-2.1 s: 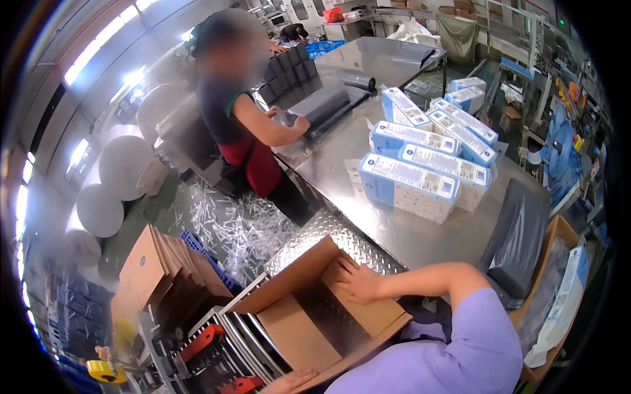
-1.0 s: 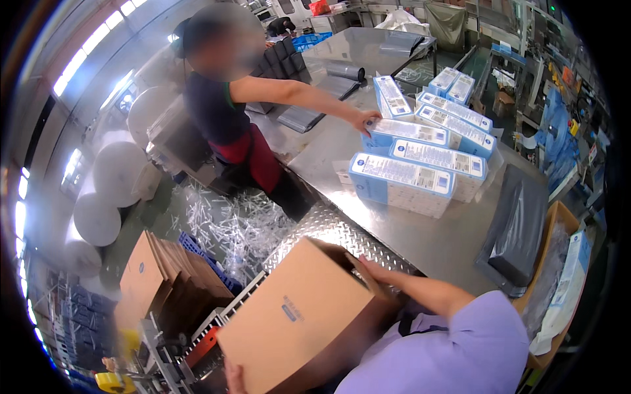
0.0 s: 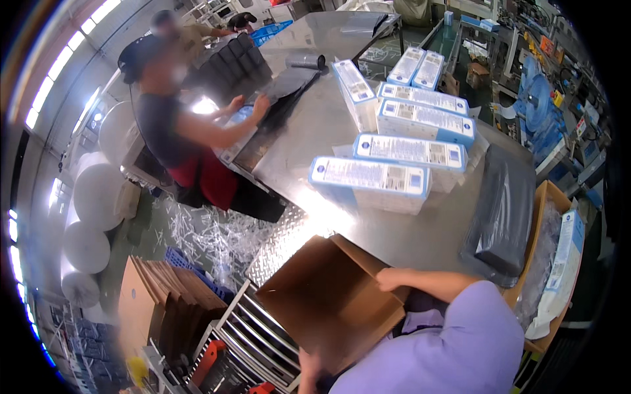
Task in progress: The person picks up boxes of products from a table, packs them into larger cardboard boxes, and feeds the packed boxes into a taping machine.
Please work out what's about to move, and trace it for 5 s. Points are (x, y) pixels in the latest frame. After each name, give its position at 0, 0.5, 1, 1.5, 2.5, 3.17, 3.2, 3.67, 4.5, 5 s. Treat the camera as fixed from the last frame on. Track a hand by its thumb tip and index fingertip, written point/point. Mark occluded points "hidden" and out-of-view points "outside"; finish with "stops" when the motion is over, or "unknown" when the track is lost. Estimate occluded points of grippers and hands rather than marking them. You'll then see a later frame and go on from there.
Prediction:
brown cardboard box: (330, 300) (311, 297) (311, 297) (311, 297) (311, 297) (311, 297) (311, 297) (313, 294) (319, 295) (322, 296)
blue and white product pack: (369, 182) (368, 182) (374, 202) (329, 222) (307, 317) (316, 316) (315, 313) (318, 308) stops
blue and white product pack: (410, 156) (410, 156) (401, 180) (369, 199) (323, 302) (329, 299) (329, 297) (333, 292) stops
blue and white product pack: (426, 122) (419, 128) (421, 156) (403, 169) (335, 281) (344, 281) (344, 279) stops
left hand: (319, 346)/(310, 339) (368, 198)/(346, 207) (380, 208)/(353, 199) (364, 271)/(311, 240) (317, 296)/(301, 288) (337, 302)/(323, 299) (338, 300)/(323, 298) (381, 313)/(375, 296) (384, 320)/(379, 305) (384, 320)/(381, 304)
right hand: (381, 288)/(382, 285) (458, 122)/(464, 122) (433, 161)/(424, 174) (397, 197)/(388, 208) (327, 291)/(317, 282) (332, 295)/(326, 284) (331, 293)/(326, 282) (456, 231)/(456, 223) (534, 296)/(539, 290) (544, 293)/(543, 297)

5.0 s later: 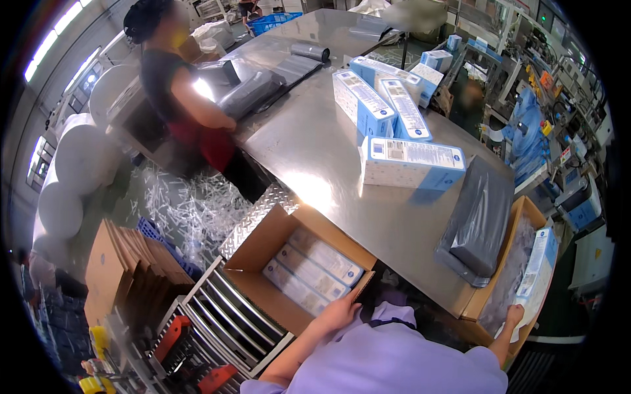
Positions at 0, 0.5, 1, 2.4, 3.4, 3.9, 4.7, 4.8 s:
blue and white product pack: (412, 163) (412, 163) (412, 163) (366, 185) (314, 219) (266, 296) (283, 302) (283, 302)
blue and white product pack: (404, 111) (404, 111) (403, 104) (398, 174) (357, 200) (292, 279) (307, 284) (305, 283)
blue and white product pack: (426, 83) (426, 83) (426, 83) (409, 122) (395, 180) (311, 255) (329, 266) (334, 271)
left hand: (358, 305)/(356, 289) (355, 308)/(354, 291) (356, 286)/(355, 277) (360, 193)/(342, 186) (311, 246)/(310, 232) (262, 299)/(239, 285) (318, 310)/(313, 298) (334, 333)/(333, 318)
right hand: (513, 306)/(512, 309) (499, 237)/(500, 233) (391, 163)/(385, 136) (409, 170)/(407, 133) (386, 199)/(375, 203) (314, 230)/(306, 214) (270, 261)/(266, 254) (263, 253)/(257, 241)

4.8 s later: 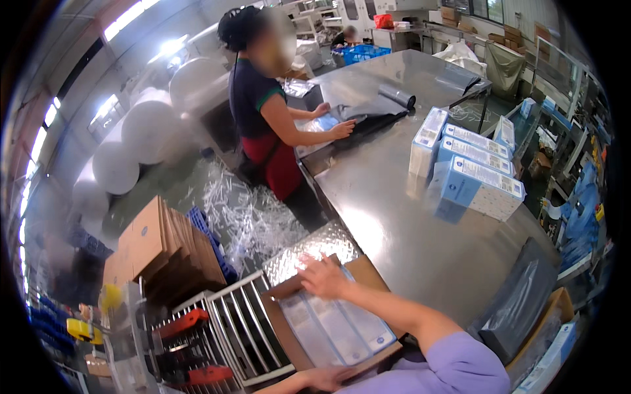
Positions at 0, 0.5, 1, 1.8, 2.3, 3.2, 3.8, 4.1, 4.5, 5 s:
brown cardboard box: (333, 323) (339, 318) (328, 324) (239, 331) (187, 342) (173, 349) (173, 349) hidden hidden hidden
brown cardboard box: hidden hidden hidden hidden hidden hidden (199, 342) (285, 323) (278, 324) (302, 332)
left hand: (344, 376)/(349, 362) (270, 303)/(269, 302) (280, 320)/(280, 327) (241, 326)/(225, 320) (196, 345)/(187, 338) unknown
right hand: (310, 285)/(308, 272) (343, 320)/(340, 307) (398, 287)/(386, 286) (271, 318)/(279, 312) (294, 362)/(293, 358) (367, 342)/(367, 336) (305, 359)/(295, 327) (330, 310)/(338, 304) (315, 303)/(330, 289) (336, 327)/(324, 311)

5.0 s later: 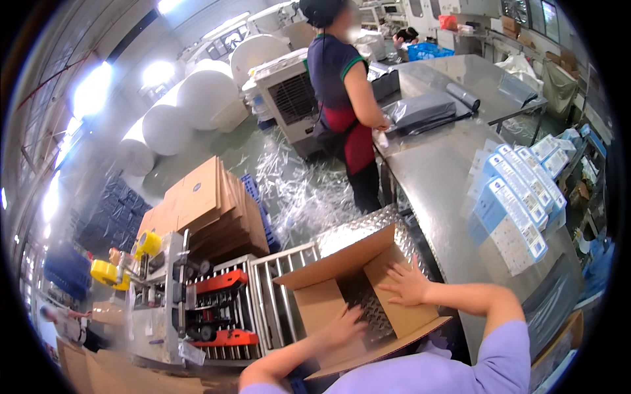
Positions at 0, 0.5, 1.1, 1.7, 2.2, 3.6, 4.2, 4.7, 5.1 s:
brown cardboard box: (360, 300) (357, 309) (374, 293) (372, 296) (378, 294) (409, 285) stops
blue and white product pack: (510, 225) (510, 225) (510, 225) (510, 225) (510, 225) (461, 217) (469, 221) (457, 232) (461, 212)
blue and white product pack: (518, 192) (518, 192) (518, 192) (518, 192) (518, 192) (486, 215) (488, 216) (474, 229) (479, 223)
blue and white product pack: (541, 177) (541, 177) (541, 177) (541, 177) (541, 177) (541, 177) (515, 173) (521, 215) (520, 265)
left hand: (361, 333)/(365, 323) (309, 327)/(312, 335) (280, 315)/(284, 306) (363, 353)/(361, 318) (329, 320)/(326, 307) (443, 219)/(439, 224) (449, 229)/(447, 234) (441, 254)/(434, 252) (442, 223)/(439, 222)
right hand: (389, 301)/(380, 283) (348, 287)/(354, 274) (430, 259)/(422, 254) (390, 297)/(387, 272) (412, 305)/(411, 299) (517, 212)/(511, 224) (501, 181)/(504, 167) (514, 260)/(528, 231) (510, 314)/(530, 280)

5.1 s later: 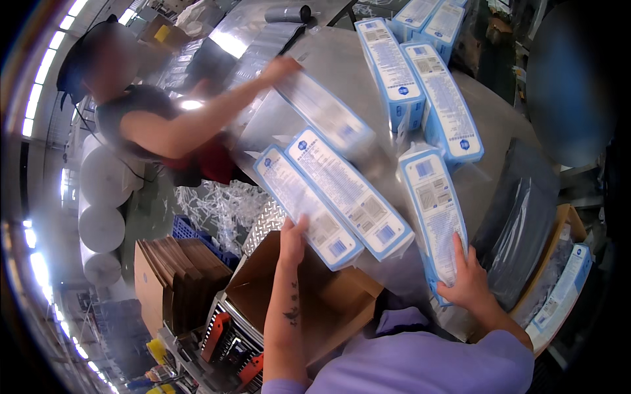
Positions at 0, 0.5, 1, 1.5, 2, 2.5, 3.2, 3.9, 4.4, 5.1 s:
blue and white product pack: (307, 207) (309, 195) (231, 302) (262, 326) (304, 309) (303, 304) (309, 306) (309, 306) hidden hidden
blue and white product pack: (348, 192) (347, 181) (285, 241) (289, 318) (328, 293) (324, 286) (323, 294) (323, 294) hidden hidden
blue and white product pack: (436, 219) (390, 172) (346, 224) (300, 289) (340, 273) (333, 278) (333, 278) (333, 278) hidden hidden
blue and white product pack: (444, 103) (444, 103) (444, 103) (444, 103) (444, 103) (444, 103) (444, 103) (444, 103) (425, 178) (265, 314)
blue and white product pack: (416, 14) (416, 14) (416, 14) (416, 14) (416, 14) (416, 14) (416, 14) (341, 135) (343, 180) (243, 339)
blue and white product pack: (443, 28) (443, 28) (443, 28) (443, 28) (443, 28) (443, 28) (443, 28) (443, 28) (377, 175) (221, 345)
left hand: (305, 215)/(306, 208) (293, 191)/(319, 187) (290, 345)/(270, 313) (278, 335)/(249, 327) (302, 275)/(286, 269) (331, 265)/(313, 255) (315, 264)/(312, 254) (319, 167)/(303, 155) (324, 179)/(341, 175) (255, 358)/(236, 351)
right hand: (442, 285)/(461, 233) (401, 140)/(381, 151) (356, 232)/(342, 238) (304, 292)/(294, 279) (297, 274)/(289, 267) (551, 286)/(557, 282) (544, 295)/(546, 291) (494, 287)/(498, 280) (435, 164)/(418, 169) (299, 290)/(288, 268)

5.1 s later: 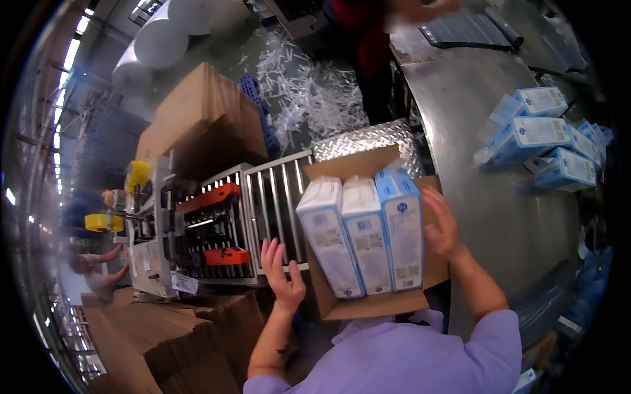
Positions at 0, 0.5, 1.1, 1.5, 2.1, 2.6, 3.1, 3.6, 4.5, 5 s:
brown cardboard box: (373, 236) (373, 236) (373, 236) (373, 236) (376, 246) (367, 226) (327, 220) (231, 215) (169, 258) hidden
flat cardboard box blank: hidden hidden hidden hidden hidden hidden hidden (139, 370) (124, 375) (304, 222)
blue and white product pack: (401, 230) (399, 252) (397, 265) (395, 242) (403, 245) (403, 245) hidden hidden hidden hidden
blue and white product pack: (329, 238) (332, 254) (334, 271) (334, 252) (336, 251) (336, 251) hidden hidden hidden hidden
blue and white product pack: (367, 236) (365, 254) (363, 266) (364, 247) (359, 242) (359, 242) hidden hidden hidden hidden
left hand: (301, 266)/(278, 242) (354, 205)/(347, 209) (351, 214)/(344, 211) (354, 217)/(345, 200) (302, 206)/(302, 208) (311, 207)/(315, 219) (279, 201)/(274, 208) (237, 211)/(225, 207) (86, 344)/(82, 344) (136, 223)/(154, 220)
right hand: (421, 229)/(423, 201) (371, 222)/(376, 203) (347, 225)/(360, 218) (366, 218)/(364, 205) (383, 245)/(385, 226) (458, 215)/(444, 206) (384, 207)/(387, 208) (253, 200)/(265, 197) (349, 246)/(348, 241) (410, 238)/(419, 237)

